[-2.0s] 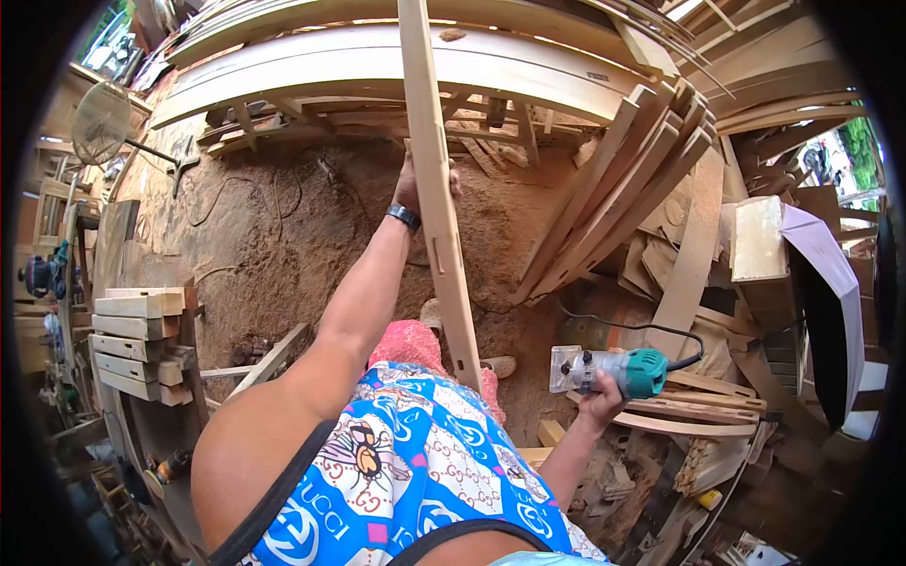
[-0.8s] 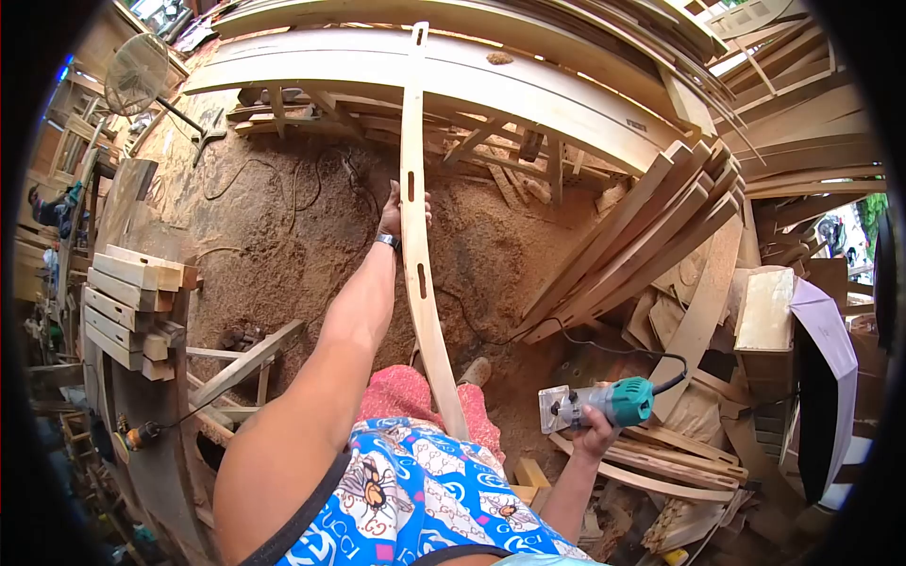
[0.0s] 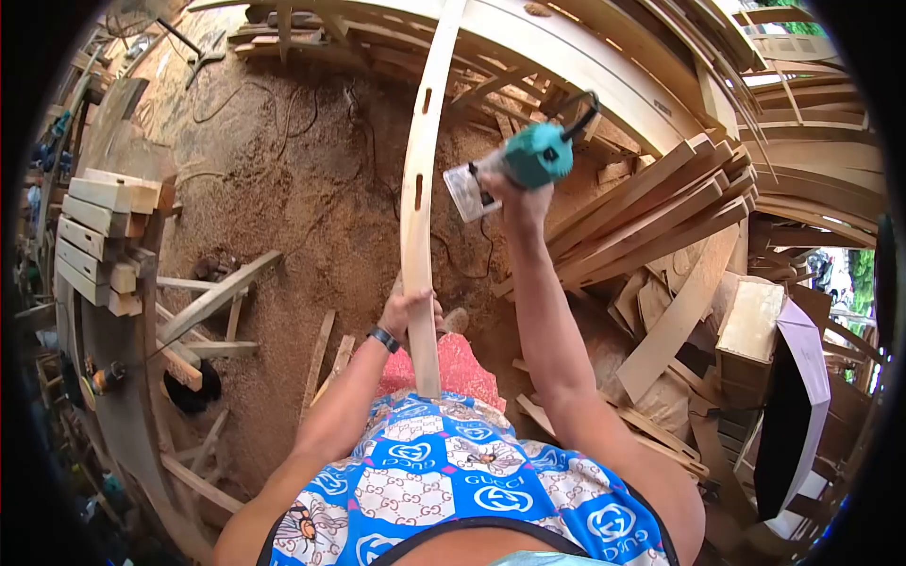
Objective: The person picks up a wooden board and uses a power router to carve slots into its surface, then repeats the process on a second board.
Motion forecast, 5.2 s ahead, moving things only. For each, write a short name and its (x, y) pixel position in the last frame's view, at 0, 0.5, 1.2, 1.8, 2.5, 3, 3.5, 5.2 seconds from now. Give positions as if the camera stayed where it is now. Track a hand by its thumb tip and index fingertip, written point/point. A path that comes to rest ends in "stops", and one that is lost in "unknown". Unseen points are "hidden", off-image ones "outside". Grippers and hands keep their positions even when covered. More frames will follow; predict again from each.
teal handheld power router: (518, 166) (455, 119) (426, 91) (437, 40) (575, 187) (626, 421) (580, 487) hidden
curved slotted wooden board: (420, 156) (400, 153) (392, 141) (396, 122) (414, 94) (465, 133) (624, 165) hidden
left hand: (425, 286)/(431, 291) (420, 283)/(423, 288) (419, 283)/(417, 284) (415, 285)/(414, 288) (407, 195)/(410, 184) (482, 199)/(488, 153) (732, 73)/(721, 72) unknown
right hand: (488, 174)/(509, 145) (422, 133)/(440, 99) (402, 108)/(416, 82) (416, 51)/(430, 34) (550, 187)/(570, 171) (611, 418)/(629, 414) (574, 482)/(585, 480) unknown

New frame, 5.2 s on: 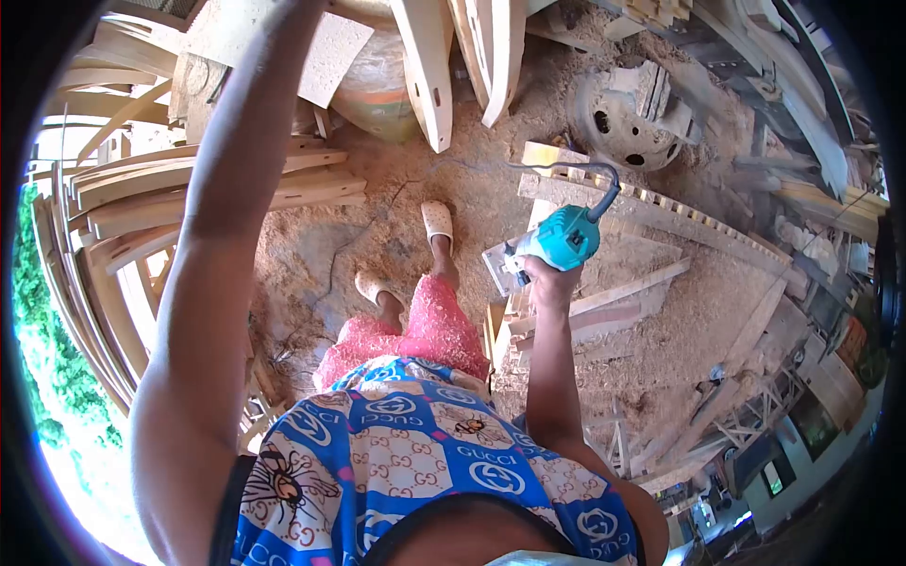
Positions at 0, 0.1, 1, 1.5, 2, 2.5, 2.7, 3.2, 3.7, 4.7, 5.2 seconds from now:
teal handheld power router: hidden hidden (533, 264) (519, 247) (482, 274) (182, 402) (131, 423) (135, 449) (105, 444) (374, 454) (458, 432)
curved slotted wooden board: (413, 85) (413, 85) (413, 21) (354, 36) (167, 157) (160, 310) (153, 342) (172, 350) (167, 329) (107, 404) (180, 121)

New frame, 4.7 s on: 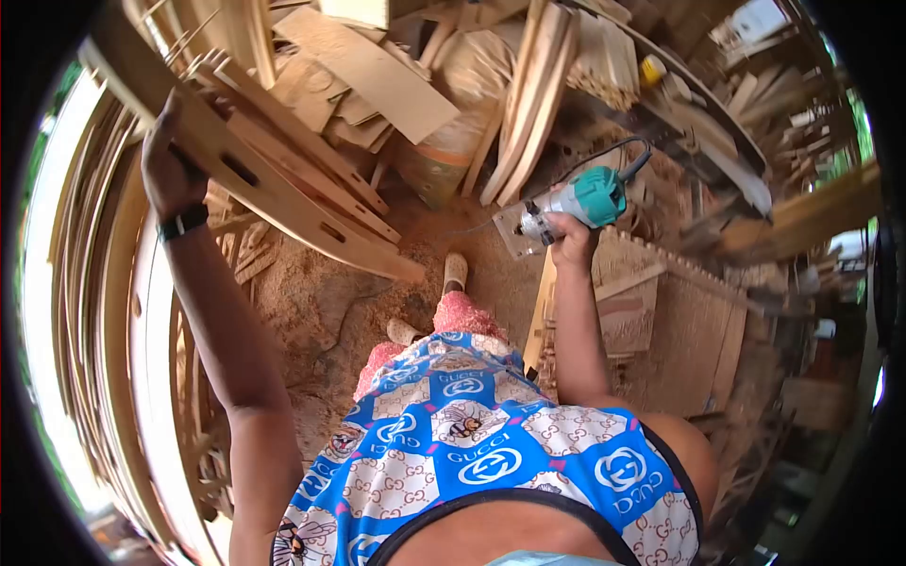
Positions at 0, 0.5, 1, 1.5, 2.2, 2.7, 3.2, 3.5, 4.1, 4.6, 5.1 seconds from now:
teal handheld power router: (573, 205) (597, 245) (592, 245) (570, 188) (436, 163) (296, 170) (215, 176) (157, 239) (125, 248) (107, 243) (110, 269)
curved slotted wooden board: (198, 139) (424, 58) (481, 82) (492, 88) (492, 88) hidden hidden hidden hidden hidden hidden
long curved wooden board: hidden hidden hidden (234, 169) (233, 191) (131, 368) (160, 436) (165, 440) (153, 435) (159, 395) (168, 395)
left hand: (176, 97)/(207, 80) (480, 66)/(462, 54) (498, 50)/(479, 56) (386, 120)/(377, 133) (271, 199)/(264, 213) (133, 361)/(135, 351) (158, 426)/(162, 424) (159, 441)/(166, 442) (160, 430)/(176, 450) (159, 425)/(180, 452) (163, 428)/(184, 450)
right hand: (554, 211)/(570, 183) (581, 249)/(592, 229) (573, 255)/(582, 228) (553, 201)/(558, 174) (421, 184)/(434, 138) (292, 190)/(288, 148) (213, 199)/(204, 172) (161, 257)/(149, 229) (124, 266)/(123, 246) (112, 262)/(103, 244) (116, 287)/(106, 273)

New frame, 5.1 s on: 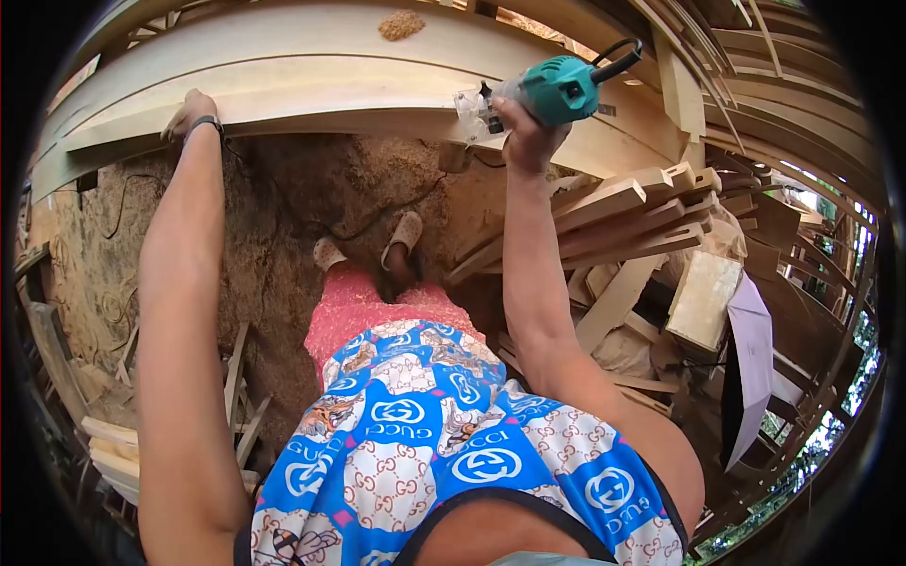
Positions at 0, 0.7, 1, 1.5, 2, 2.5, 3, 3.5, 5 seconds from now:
teal handheld power router: (539, 96) (559, 99) (567, 101) (568, 100) (564, 98) (566, 86) (567, 78) (565, 78) (424, 35)
long curved wooden board: (255, 110) (311, 89) (325, 88) (326, 89) (319, 89) (313, 92) (314, 92) (315, 91) (238, 82)
left hand: (192, 89)/(169, 136) (218, 78)/(186, 120) (225, 81)/(191, 125) (231, 79)/(196, 123) (235, 75)/(198, 120) (235, 67)/(196, 114) (236, 62)/(196, 110) (237, 61)/(197, 111) (241, 63)/(205, 104)
right hand: (499, 97)/(530, 72) (525, 95)/(555, 74) (538, 93)/(566, 73) (538, 92)/(568, 74) (535, 90)/(565, 74) (538, 77)/(566, 63) (539, 69)/(566, 55) (537, 68)/(563, 53) (389, 50)/(406, 27)

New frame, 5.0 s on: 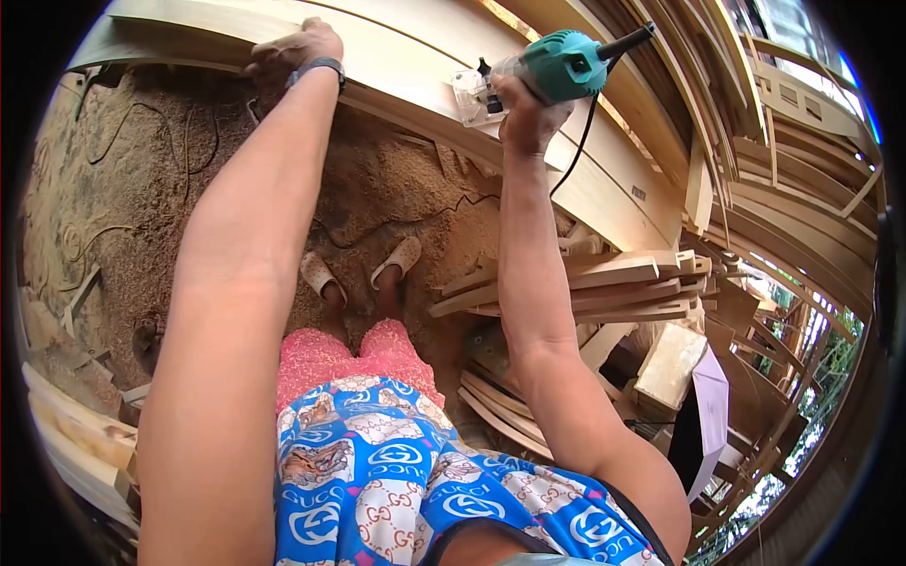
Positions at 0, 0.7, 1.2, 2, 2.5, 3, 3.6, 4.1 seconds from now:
teal handheld power router: (542, 74) (446, 15) outside (544, 87) (465, 19) (385, 1) outside outside
long curved wooden board: (290, 42) (316, 50) (310, 51) (310, 51) (310, 51) (322, 74) (249, 48) (243, 50)
left hand: (306, 21)/(250, 51) (309, 6)/(241, 60) (276, 95)/(268, 108) (571, 284)/(575, 260) (408, 175)/(377, 197) (450, 132)/(400, 143) (390, 96)/(335, 100) (407, 128)/(415, 103)
right hand: (500, 73)/(527, 57) (398, 27)/(427, 8) outside (465, 114)/(509, 75) (426, 38)/(449, 4) (351, 31)/outside (300, 19)/outside (223, 6)/outside

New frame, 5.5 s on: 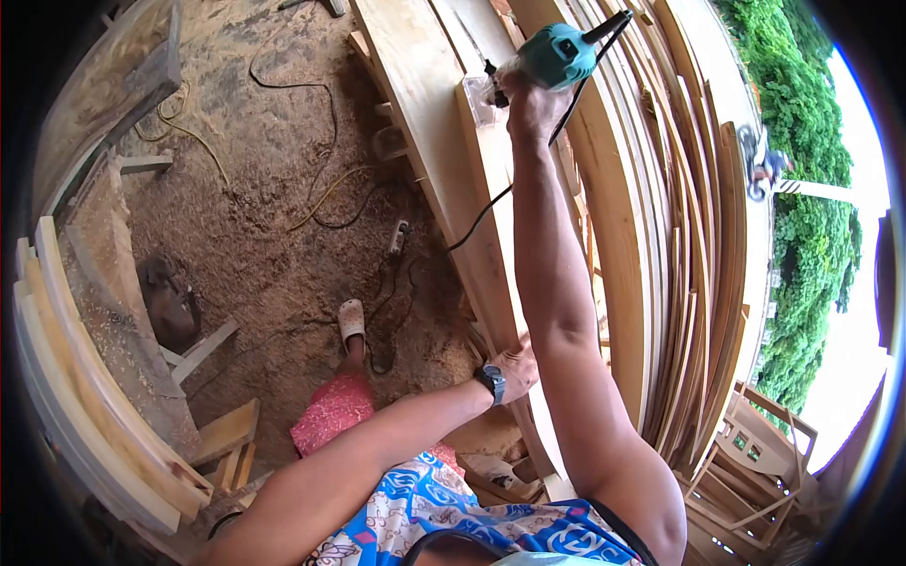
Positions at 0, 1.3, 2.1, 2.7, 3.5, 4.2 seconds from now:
teal handheld power router: (544, 62) (531, 31) (531, 29) (521, 26) (511, 24) (503, 26)
right hand: (508, 71)/(527, 58) (504, 41)/(519, 22) (498, 40)/(519, 19) (491, 38)/(508, 18) (482, 41)/(493, 21) (476, 44)/(486, 22)

